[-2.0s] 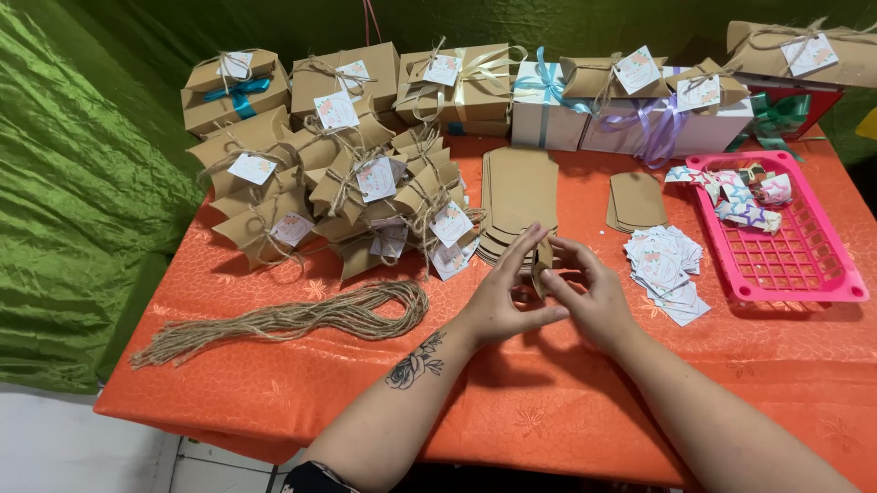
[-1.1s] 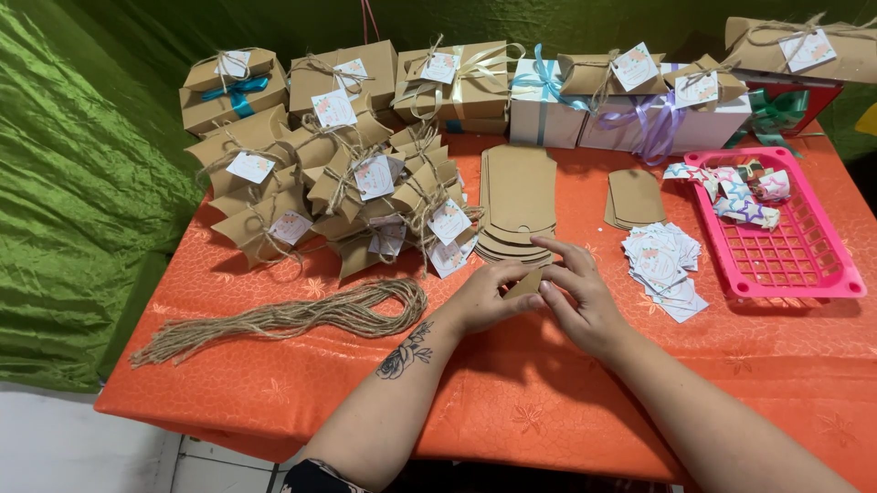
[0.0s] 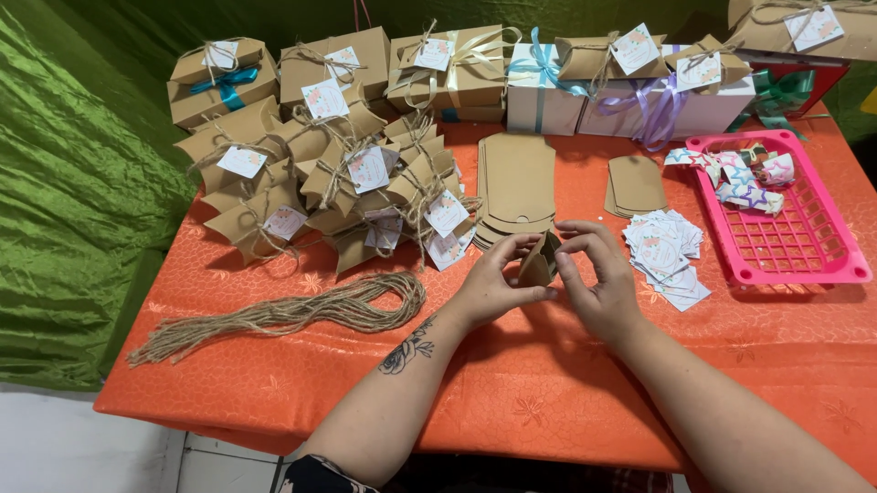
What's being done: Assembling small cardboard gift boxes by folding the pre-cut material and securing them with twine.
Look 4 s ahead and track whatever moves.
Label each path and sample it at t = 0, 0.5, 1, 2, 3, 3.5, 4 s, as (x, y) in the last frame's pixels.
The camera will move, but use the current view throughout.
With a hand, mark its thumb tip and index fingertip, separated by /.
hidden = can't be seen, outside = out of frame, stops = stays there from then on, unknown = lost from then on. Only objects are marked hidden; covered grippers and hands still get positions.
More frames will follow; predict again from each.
crumpled pink patterned paper: (777, 168) hidden hidden (586, 215) (555, 241) (554, 243) (542, 241)
left hand: (557, 298)/(543, 238) (560, 306)/(550, 246) (559, 306)/(550, 242) (561, 305)/(547, 239) (541, 279)/(520, 226) (545, 282)/(523, 234) (545, 280)/(518, 227)
right hand: (563, 253)/(560, 255) (747, 135)/(741, 121) (777, 185)/(772, 135) (607, 216)/(602, 200) (563, 243)/(572, 238) (565, 243)/(574, 236) (563, 249)/(561, 232)

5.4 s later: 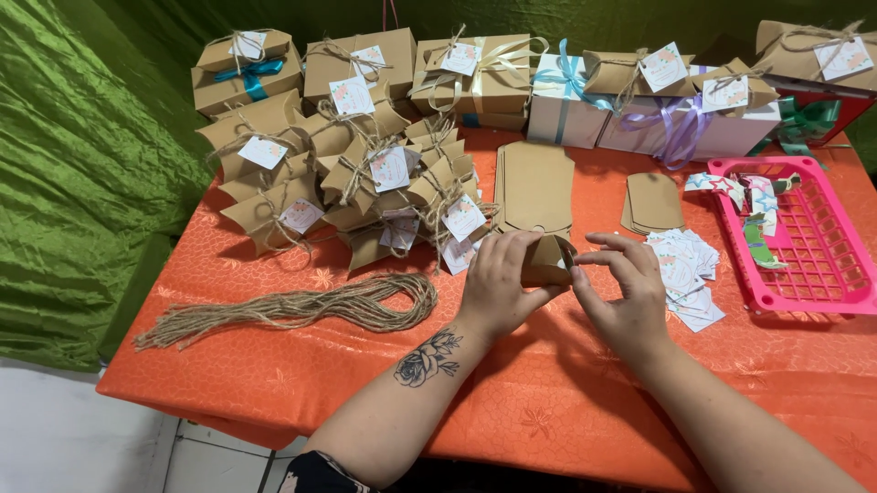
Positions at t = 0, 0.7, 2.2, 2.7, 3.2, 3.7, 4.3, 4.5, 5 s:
small kraft pillow box: (547, 262) (550, 265) (550, 275) (557, 283) (555, 277) (553, 278) (556, 280) (565, 256) (561, 261)
left hand: (558, 287)/(542, 236) (560, 294)/(540, 244) (534, 263)/(552, 251) (549, 272)/(558, 260) (546, 265)/(552, 254) (548, 259)/(547, 253) (552, 263)/(549, 254) (563, 281)/(550, 238) (566, 276)/(559, 229)
right hand: (576, 267)/(576, 260) (558, 276)/(561, 265) (565, 265)/(565, 258) (567, 269)/(568, 277) (567, 266)/(559, 264) (573, 255)/(560, 249) (552, 283)/(554, 264) (581, 254)/(585, 239) (564, 259)/(553, 253)

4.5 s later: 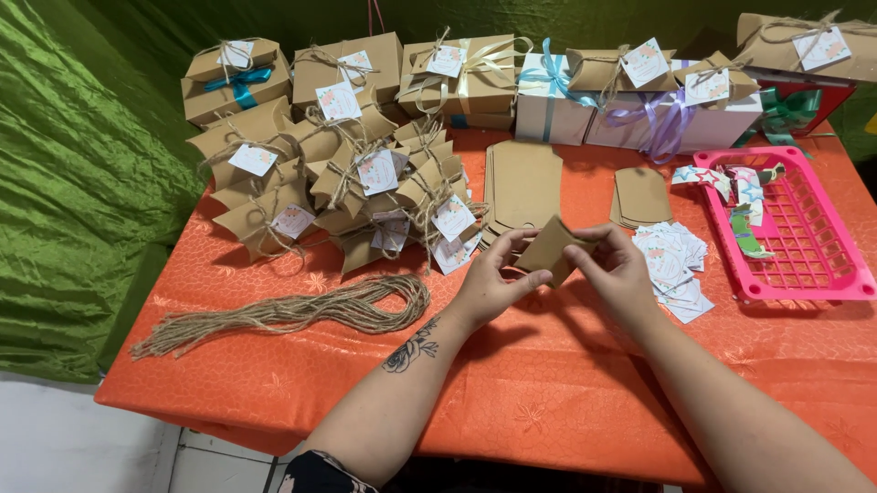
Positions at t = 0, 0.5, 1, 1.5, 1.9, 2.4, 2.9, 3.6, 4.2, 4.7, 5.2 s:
small kraft pillow box: (550, 252) (543, 256) (537, 272) (538, 286) (549, 289) (555, 305) (556, 319) stops
single strand of twine: hidden hidden hidden hidden hidden hidden hidden (429, 262) (555, 208) (617, 222) (639, 269)
left hand: (550, 276)/(537, 235) (553, 271)/(546, 225) (552, 308)/(536, 222) (540, 319)/(548, 237) (549, 298)/(552, 232) (407, 298)/(404, 297) (405, 296)/(403, 293) (361, 303)/(367, 279) (333, 285)/(345, 277) (337, 262)/(334, 246) (565, 270)/(572, 233)
right hand: (568, 249)/(572, 234) (551, 255)/(540, 250) (545, 305)/(548, 233) (551, 315)/(552, 265) (565, 316)/(554, 267) (545, 319)/(540, 261) (478, 316)/(466, 294) (464, 258)/(452, 251) (618, 194)/(614, 197) (640, 204)/(636, 207) (641, 239)/(630, 232)

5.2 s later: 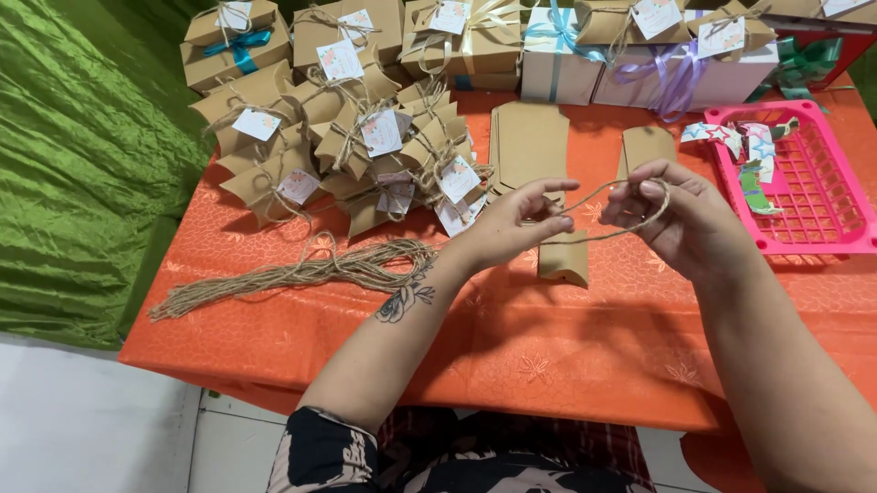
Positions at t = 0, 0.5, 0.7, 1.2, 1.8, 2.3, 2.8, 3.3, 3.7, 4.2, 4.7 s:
small kraft pillow box: (563, 259) (563, 259) (563, 259) (563, 259) (563, 259) (563, 259) (560, 285) (558, 250) (555, 242) (554, 231) (554, 231)
single strand of twine: (644, 219) (559, 219) (538, 221) (608, 225) (549, 221) (531, 262) (593, 280) (586, 262) (520, 256) (537, 263) (554, 267)
left hand: (570, 222)/(578, 187) (502, 232)/(513, 220) (493, 236)/(507, 228) (533, 230)/(545, 226) (497, 246)/(509, 242) (512, 262)/(518, 269) (549, 312)/(509, 293) (531, 260)/(506, 269) (515, 248)/(505, 264) (522, 241)/(532, 238) (547, 267)/(557, 257)
right hand: (647, 189)/(635, 183) (587, 220)/(582, 207) (568, 224)/(560, 210) (686, 223)/(684, 231) (597, 212)/(590, 206) (604, 254)/(604, 255) (605, 269)/(616, 289) (581, 270)/(592, 274) (575, 269)/(575, 233) (601, 250)/(585, 240) (568, 273)/(554, 266)

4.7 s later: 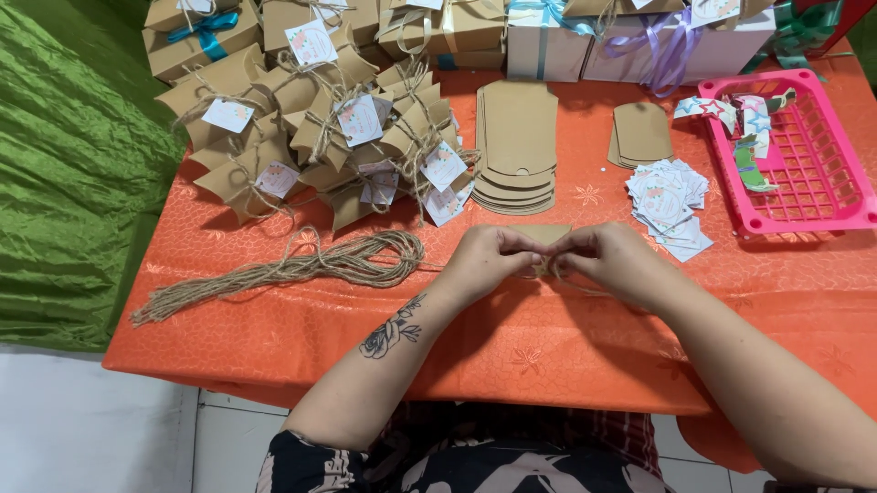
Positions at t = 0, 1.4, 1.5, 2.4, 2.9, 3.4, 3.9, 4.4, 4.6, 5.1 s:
single strand of twine: (545, 257) (546, 248) (544, 248) (540, 254) (538, 256) (540, 242) stops
left hand: (538, 258)/(548, 247) (542, 255)/(540, 250) (543, 258)/(541, 250) (538, 258)/(545, 261) (541, 271)/(540, 264) (530, 259)/(529, 251) (511, 250)/(513, 236) (501, 249)/(508, 222) (500, 251)/(502, 218) (510, 251)/(505, 234)
right hand: (560, 263)/(545, 257) (553, 254)/(554, 250) (552, 250)/(544, 245) (557, 255)/(544, 245) (547, 248)/(544, 254) (564, 231)/(565, 237) (559, 249)/(560, 248) (567, 244)/(566, 236) (572, 241)/(567, 232) (565, 241)/(564, 240)

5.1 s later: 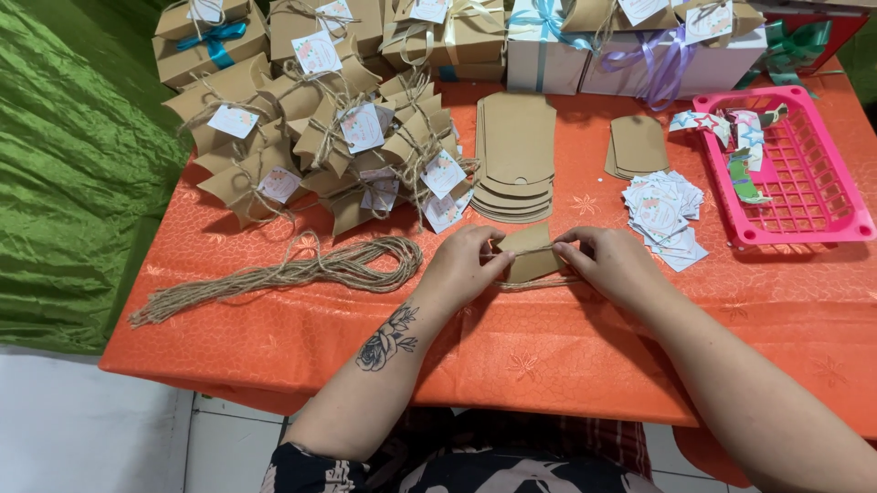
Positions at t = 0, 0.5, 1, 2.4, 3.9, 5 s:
small kraft pillow box: (529, 255) (528, 260) (531, 259) (542, 234) (543, 236) (536, 258)
single strand of twine: (530, 252) (530, 256) (532, 250) (544, 239) (543, 239) (539, 248)
left hand: (506, 256)/(502, 240) (510, 258)/(490, 263) (508, 252)/(506, 260) (519, 246)/(529, 243) (526, 256)/(529, 260) (531, 283)/(526, 240)
right hand: (560, 247)/(559, 246) (555, 255)/(572, 270) (557, 258)/(563, 277) (558, 246)/(546, 244) (553, 247)/(541, 241) (555, 266)/(545, 268)

